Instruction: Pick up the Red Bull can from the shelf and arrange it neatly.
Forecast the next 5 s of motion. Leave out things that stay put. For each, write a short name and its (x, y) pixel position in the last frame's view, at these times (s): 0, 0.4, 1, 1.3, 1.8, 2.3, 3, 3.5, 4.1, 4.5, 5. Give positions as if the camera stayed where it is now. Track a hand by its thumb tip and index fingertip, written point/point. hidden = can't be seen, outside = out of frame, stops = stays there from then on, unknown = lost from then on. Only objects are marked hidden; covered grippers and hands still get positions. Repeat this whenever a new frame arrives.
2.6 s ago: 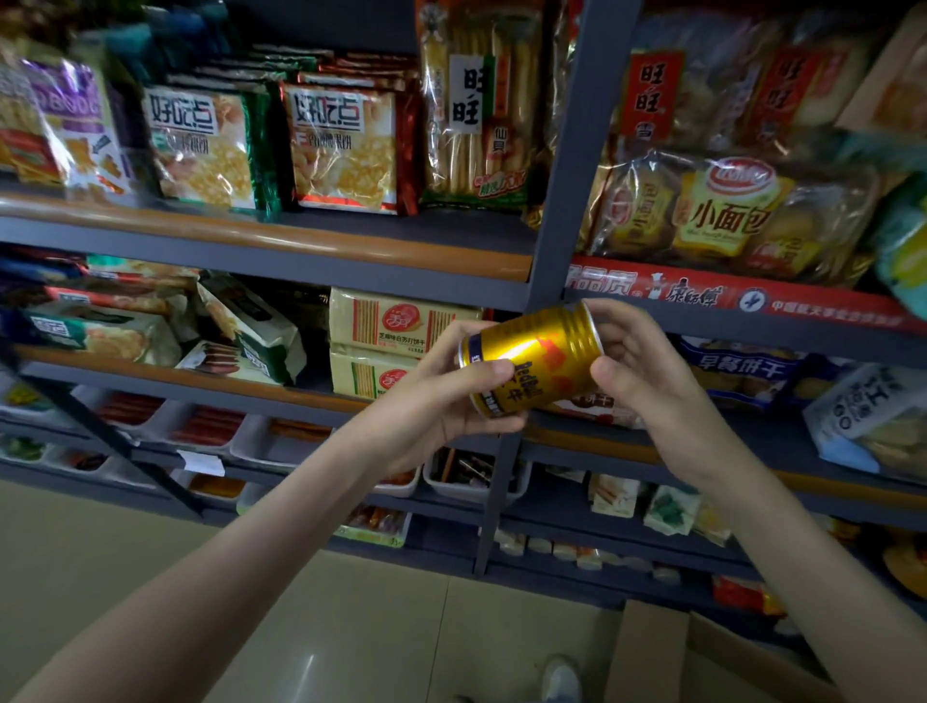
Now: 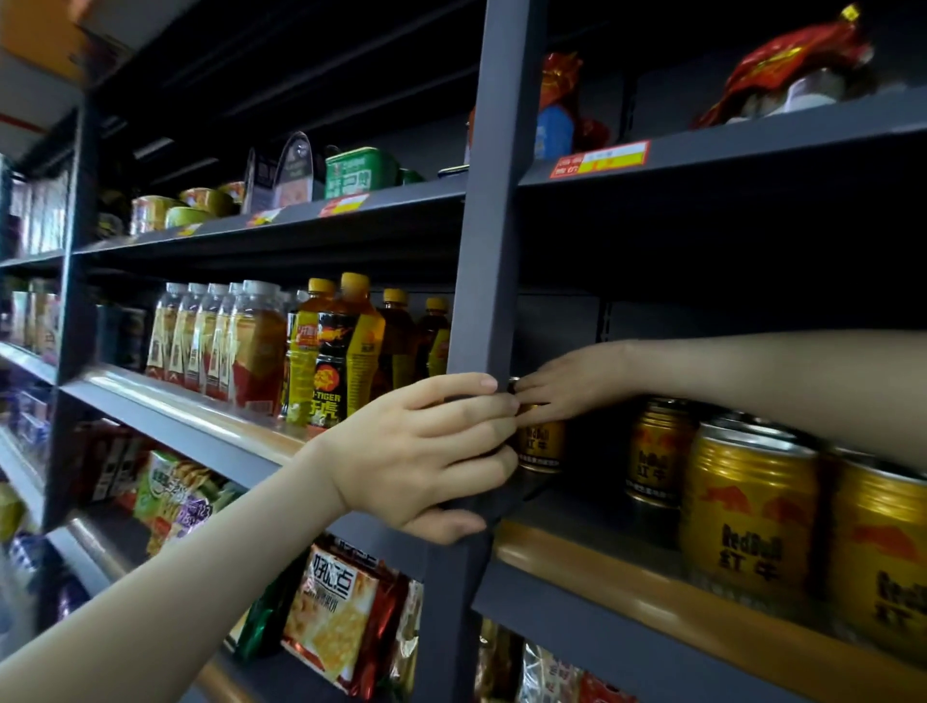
gold Red Bull can: hidden hidden (563, 425) outside outside outside outside outside outside outside (470, 476)

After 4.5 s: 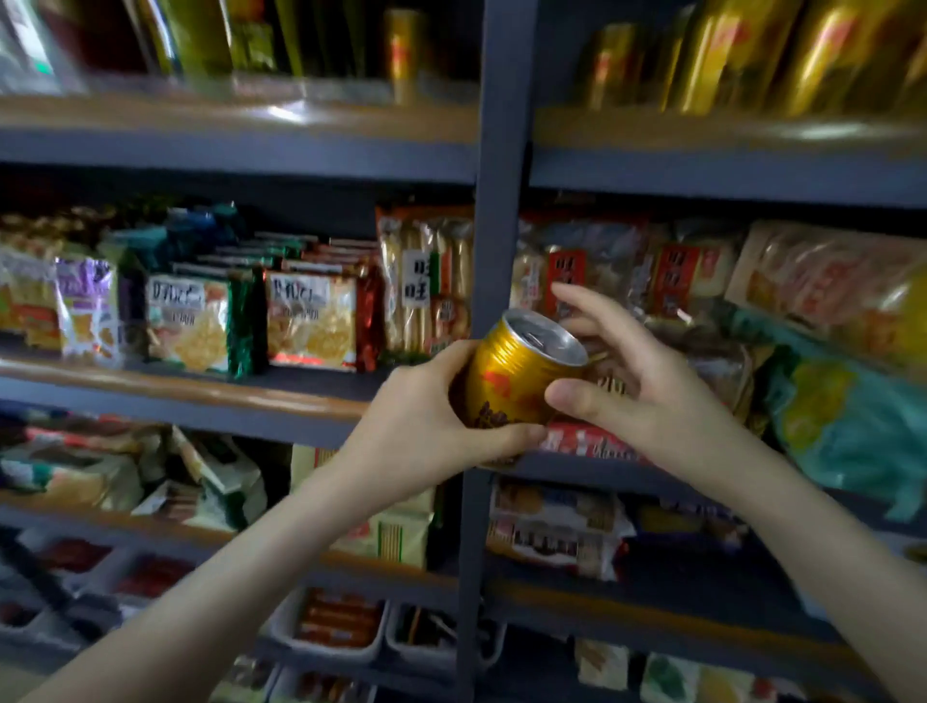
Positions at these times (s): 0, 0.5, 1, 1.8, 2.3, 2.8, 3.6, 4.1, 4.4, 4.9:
gold Red Bull can: (519, 380) outside (624, 71) (639, 58) (639, 58) (639, 58) hidden hidden hidden hidden
gold Red Bull can: (406, 49) (406, 49) (406, 49) (406, 49) (406, 49) (406, 49) (410, 86) (395, 62) outside outside
left hand: (551, 436)/(513, 360) outside (550, 57)/outside (523, 33)/outside (363, 56)/outside (249, 48)/outside (254, 60)/outside (252, 58)/outside (249, 50)/outside (324, 117)/outside
right hand: (539, 391)/(541, 286) outside (598, 59)/(609, 44) (627, 22)/outside outside outside (385, 101)/(422, 83) (386, 84)/(417, 11) (378, 23)/outside (263, 107)/outside

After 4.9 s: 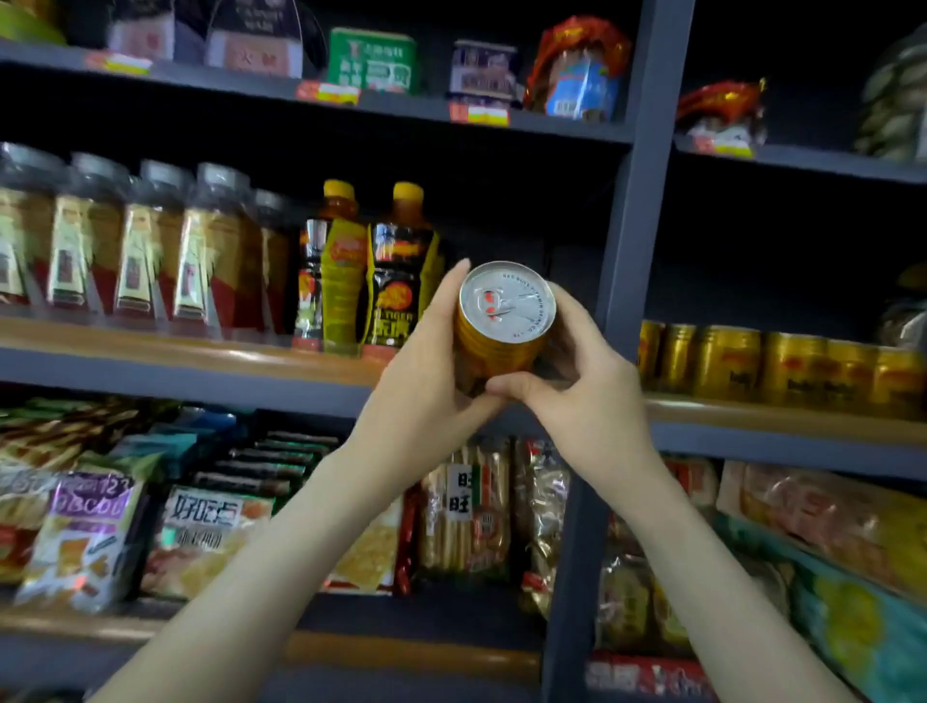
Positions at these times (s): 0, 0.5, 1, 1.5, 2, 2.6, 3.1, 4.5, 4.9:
gold Red Bull can: (501, 328) (407, 689) outside outside outside outside outside (657, 350) (672, 341)
left hand: (519, 393)/(470, 270) outside/(388, 615) outside outside outside outside outside (649, 377)/(643, 331) (431, 322)/(432, 263)
right hand: (485, 389)/(527, 288) outside/(431, 612) outside outside outside outside outside/(512, 647) (654, 331)/(630, 310) (637, 292)/(623, 239)

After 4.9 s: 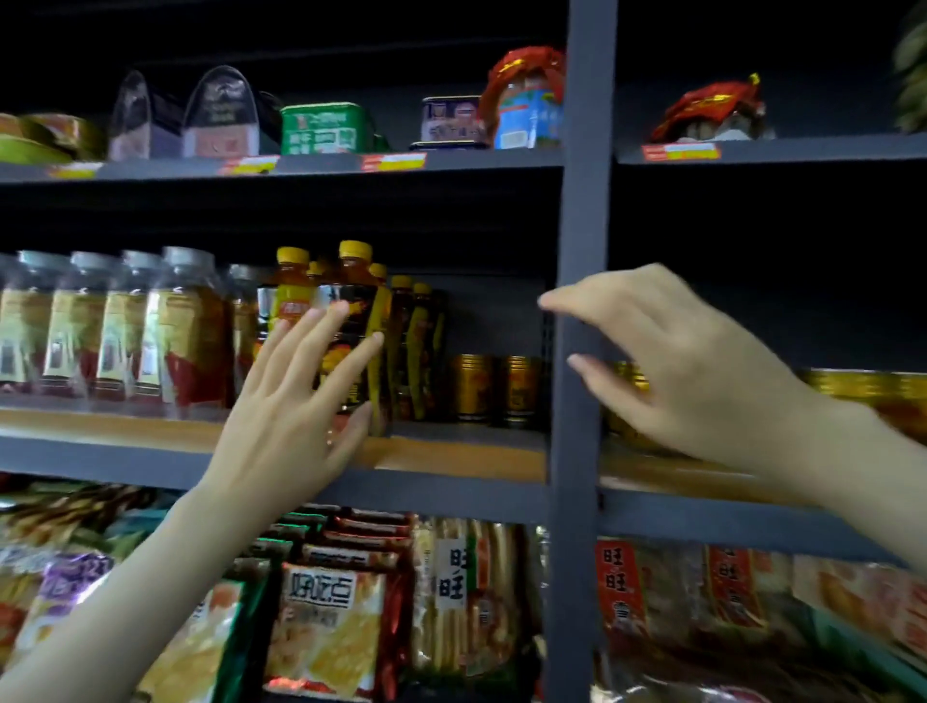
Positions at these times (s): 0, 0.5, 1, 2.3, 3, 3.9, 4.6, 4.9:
gold Red Bull can: (472, 387) (472, 387) (469, 392) (396, 443) outside outside outside outside
left hand: (371, 394)/(371, 330) (367, 382)/(362, 312) (367, 381)/(361, 312) (430, 547)/(407, 438) outside outside outside outside
right hand: (582, 347)/(555, 287) (461, 364)/(427, 280) (497, 382)/(444, 369) (438, 498)/(407, 338) outside outside outside outside

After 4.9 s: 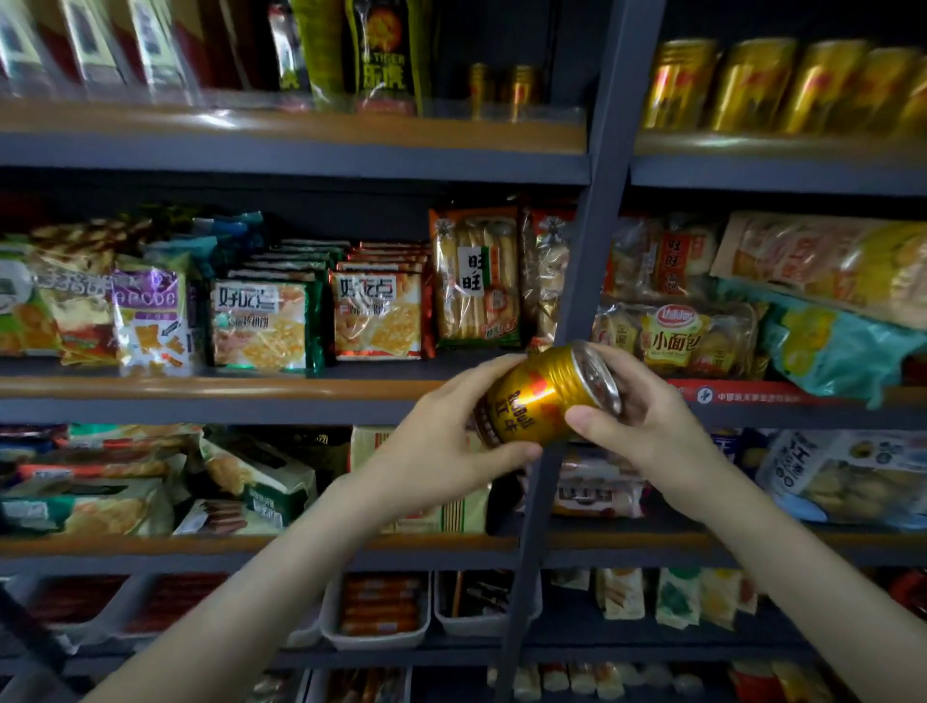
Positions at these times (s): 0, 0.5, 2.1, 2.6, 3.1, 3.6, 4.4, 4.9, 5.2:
gold Red Bull can: (547, 397) (803, 14) (582, 107) (575, 106) (690, 33) hidden hidden hidden hidden
gold Red Bull can: (479, 88) (479, 88) (479, 88) (479, 88) (479, 88) (479, 88) (479, 88) (457, 97) (460, 65)
left hand: (545, 435)/(534, 350) (704, 97)/(689, 11) unknown
right hand: (568, 417)/(570, 342) (808, 26)/outside (584, 87)/(554, 80) (584, 89)/(543, 71) outside (478, 18)/outside (518, 98)/(450, 99) (471, 98)/(449, 93) (478, 70)/(454, 74)

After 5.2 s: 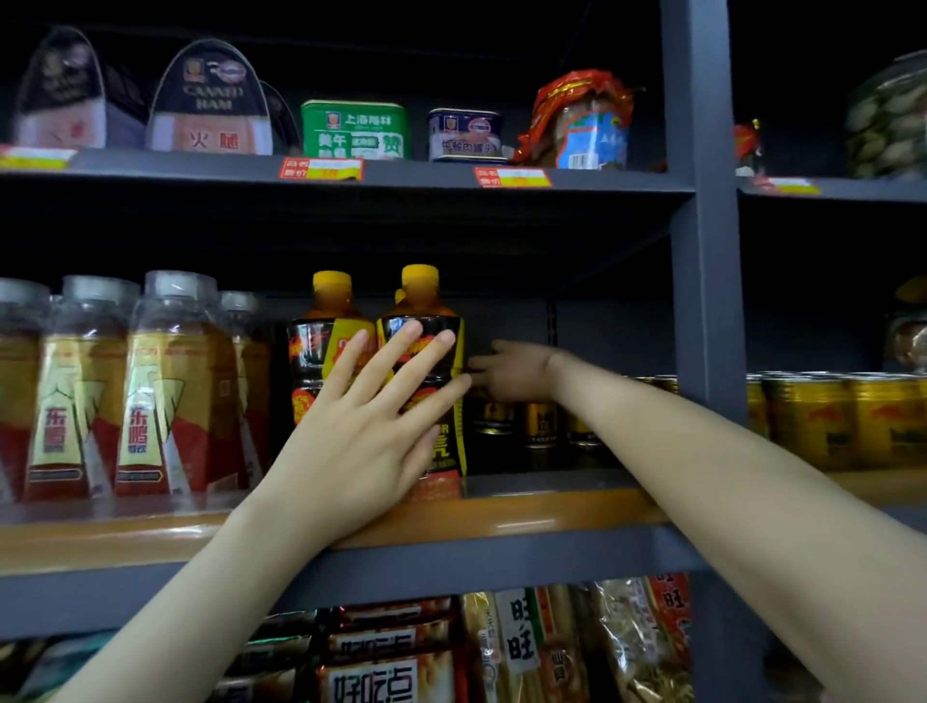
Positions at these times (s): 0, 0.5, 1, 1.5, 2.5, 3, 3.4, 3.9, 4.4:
gold Red Bull can: (494, 399) (525, 371) outside hidden outside outside outside outside outside
left hand: (436, 422)/(458, 371) (549, 394)/(492, 315) outside/(651, 568) outside outside outside outside outside outside
right hand: (500, 387)/(473, 388) (570, 331)/(521, 303) outside/(695, 415) outside outside outside outside outside outside

